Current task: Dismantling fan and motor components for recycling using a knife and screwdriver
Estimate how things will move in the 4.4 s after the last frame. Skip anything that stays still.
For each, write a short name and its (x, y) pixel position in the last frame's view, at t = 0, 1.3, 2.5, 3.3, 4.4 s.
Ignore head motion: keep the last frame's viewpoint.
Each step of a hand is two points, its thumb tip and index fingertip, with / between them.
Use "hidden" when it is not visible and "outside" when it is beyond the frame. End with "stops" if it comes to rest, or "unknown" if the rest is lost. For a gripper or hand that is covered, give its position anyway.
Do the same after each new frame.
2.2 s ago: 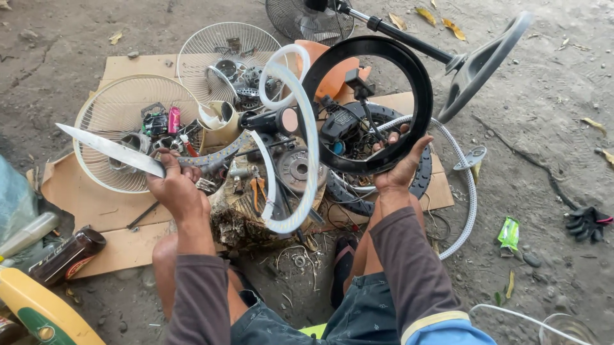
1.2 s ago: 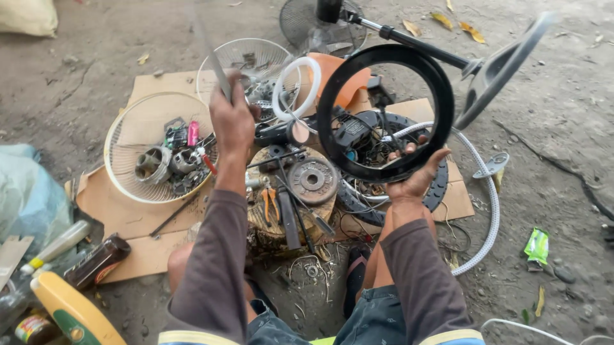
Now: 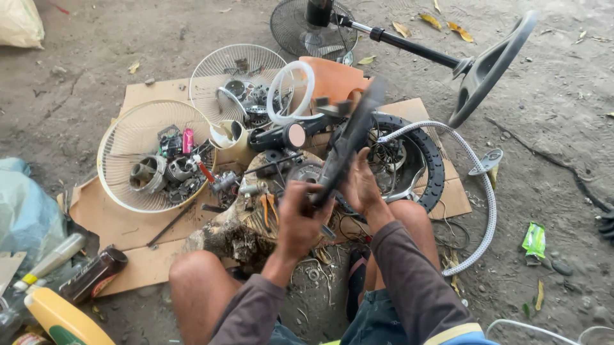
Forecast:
black plastic ring housing: (347, 144) (306, 163) (341, 135) (357, 123) (310, 158)
long kitchen knife: (324, 182) (221, 169) (255, 168) (275, 191) (261, 206)
orange-handled pliers: (268, 205) (268, 205) (268, 205) (268, 205) (289, 165)
left hand: (335, 197)/(323, 184) (263, 161)/(266, 177) (284, 170)/(269, 161) (289, 207)/(273, 192) (314, 186)/(311, 179)
right hand: (369, 148)/(341, 137) (362, 142)/(344, 148) (391, 139)/(386, 152) (407, 136)/(398, 145) (347, 147)/(353, 158)

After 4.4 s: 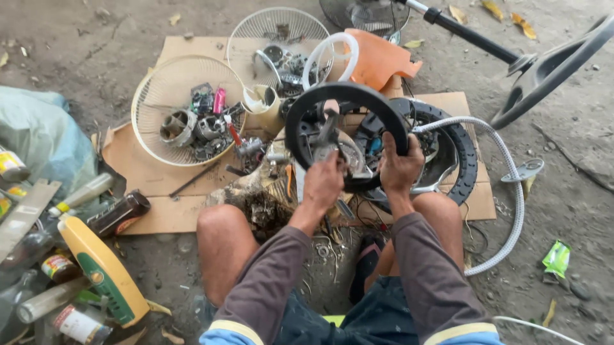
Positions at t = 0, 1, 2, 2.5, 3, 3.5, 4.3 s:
black plastic ring housing: (346, 137) (381, 119) (379, 120) (363, 129) (355, 136) stops
orange-handled pliers: (328, 139) (267, 132) (326, 170) (333, 175) (338, 180) (337, 181) (346, 187)
left hand: (344, 167)/(341, 159) (269, 149)/(260, 141) (318, 191)/(315, 182) (321, 196)/(328, 187) (330, 201)/(331, 191) (331, 206)/(336, 193) (347, 211)/(348, 209)
right hand: (388, 132)/(391, 145) (433, 131)/(428, 144) (428, 128)/(423, 143) (404, 134)/(409, 146) (394, 137)/(401, 144) (388, 138)/(397, 146) (396, 132)/(399, 143)

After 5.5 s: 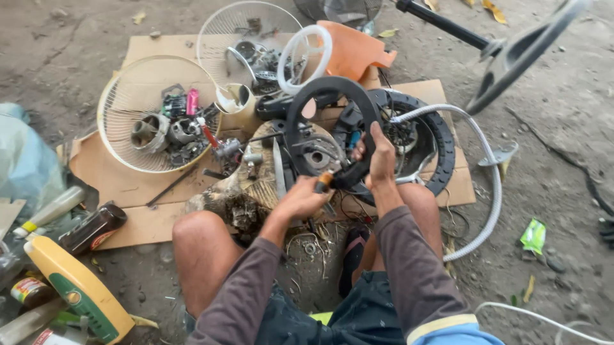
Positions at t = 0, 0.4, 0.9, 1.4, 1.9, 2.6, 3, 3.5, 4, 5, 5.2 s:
black plastic ring housing: (333, 133) (376, 147) (363, 148) (320, 124) (337, 128) (343, 129) (348, 131) (349, 130) (329, 136) (367, 131) (365, 130)
orange-handled pliers: (325, 179) (307, 162) (295, 148) (257, 150) (260, 170) (265, 192) stops
T-shaped metal rod hammer: (287, 192) (287, 192) (287, 192) (287, 192) (287, 192) (287, 192) (287, 192) (287, 192) (287, 192) (289, 171) (290, 162)
left hand: (336, 201)/(329, 200) (312, 191)/(312, 182) (316, 162)/(308, 166) (284, 155)/(275, 161) (283, 175)/(270, 178) (287, 187)/(282, 180) (310, 199)/(306, 197) (312, 200)/(294, 198) (291, 196)/(283, 187) (317, 185)/(313, 192) (310, 176)/(307, 183)
right hand: (378, 122)/(366, 139) (426, 122)/(409, 131) (377, 126)/(357, 115) (305, 167)/(314, 141) (331, 177)/(329, 157) (335, 180)/(336, 160) (332, 179)/(337, 159) (332, 176)/(336, 158) (336, 180)/(327, 167) (339, 169)/(348, 155) (340, 170)/(347, 155)

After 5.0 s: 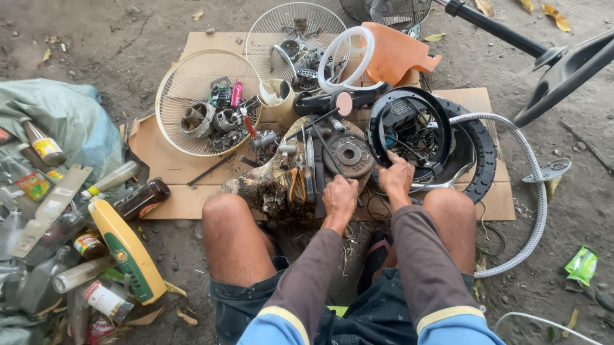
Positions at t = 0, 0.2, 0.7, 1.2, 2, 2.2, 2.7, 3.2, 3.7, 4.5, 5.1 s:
black plastic ring housing: (409, 131) (406, 130) (381, 139) (375, 140) (374, 138) (377, 139) (378, 138) (375, 137) (383, 143) (378, 141) (378, 140)
T-shaped metal rod hammer: (326, 151) (327, 142) (368, 142) (391, 178) (473, 132) (411, 172) (384, 178) (430, 162) (391, 172) (339, 265) (398, 171)
left hand: (351, 180)/(346, 187) (345, 170)/(342, 177) (320, 192)/(326, 196) (332, 222)/(331, 229) (348, 216)/(355, 229) (333, 218)/(330, 225) (325, 217)/(321, 225) (338, 214)/(341, 225) (330, 218)/(327, 227) (340, 239)/(340, 234) (334, 215)/(333, 224)
right hand: (375, 167)/(386, 154) (376, 169)/(385, 155) (373, 177)/(369, 166) (376, 173)/(370, 164) (361, 175)/(367, 164) (362, 176)/(370, 164) (360, 174)/(368, 165) (354, 177)/(365, 165) (355, 178)/(368, 163) (355, 179)/(366, 169) (355, 179)/(366, 169)

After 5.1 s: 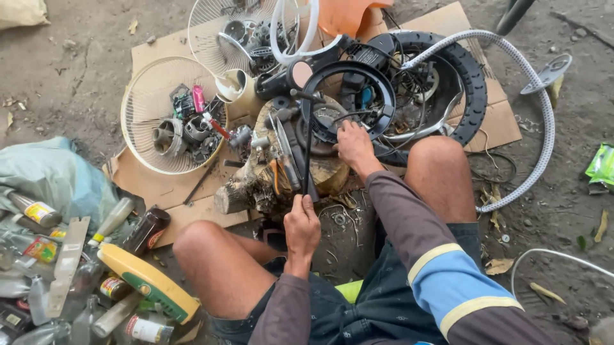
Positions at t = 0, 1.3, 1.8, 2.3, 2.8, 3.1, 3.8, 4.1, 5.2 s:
black plastic ring housing: (347, 102) (359, 103) (351, 73) (342, 84) (311, 101) (318, 100) (310, 111) (319, 106) (308, 116)
T-shaped metal rod hammer: (308, 151) (271, 157) (293, 161) (291, 194) stops
left hand: (308, 197)/(312, 205) (292, 186)/(307, 192) (335, 181)/(334, 184) (307, 152)/(315, 153) (287, 132)/(280, 140) (291, 127)/(287, 131) (287, 122)/(286, 129) (292, 121)/(290, 126) (285, 117)/(293, 128)
right hand: (337, 148)/(344, 135) (341, 150)/(347, 128) (342, 144)/(344, 115) (330, 151)/(336, 124) (307, 173)/(301, 129) (311, 166)/(311, 137) (306, 174)/(304, 136) (311, 171)/(310, 138) (310, 164)/(310, 133)

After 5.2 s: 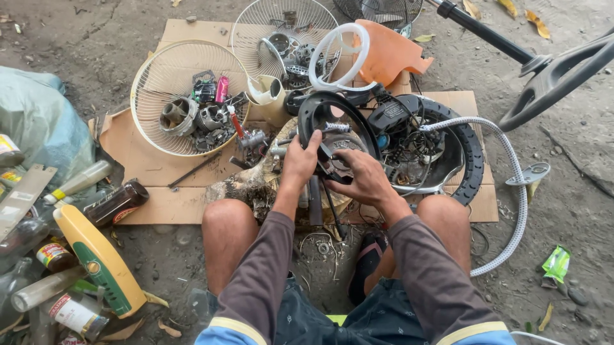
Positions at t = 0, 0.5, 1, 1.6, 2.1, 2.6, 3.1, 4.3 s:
black plastic ring housing: (338, 138) (347, 141) (335, 129) (324, 121) (329, 118) (349, 124) (323, 122) (356, 72)
small wired connector piece: hidden hidden hidden hidden hidden hidden (346, 153) (370, 144)
left hand: (319, 132)/(316, 144) (328, 137)/(319, 146) (316, 128)/(301, 126) (316, 131)/(310, 133) (319, 129)/(315, 133) (334, 140)/(326, 135) (297, 129)/(298, 133) (330, 135)/(341, 135)
right hand: (326, 183)/(333, 154) (337, 164)/(333, 160) (337, 159)/(340, 157) (335, 165)/(339, 181) (337, 169)/(332, 161) (340, 173)/(335, 177) (346, 154)/(337, 156) (375, 145)/(363, 155)

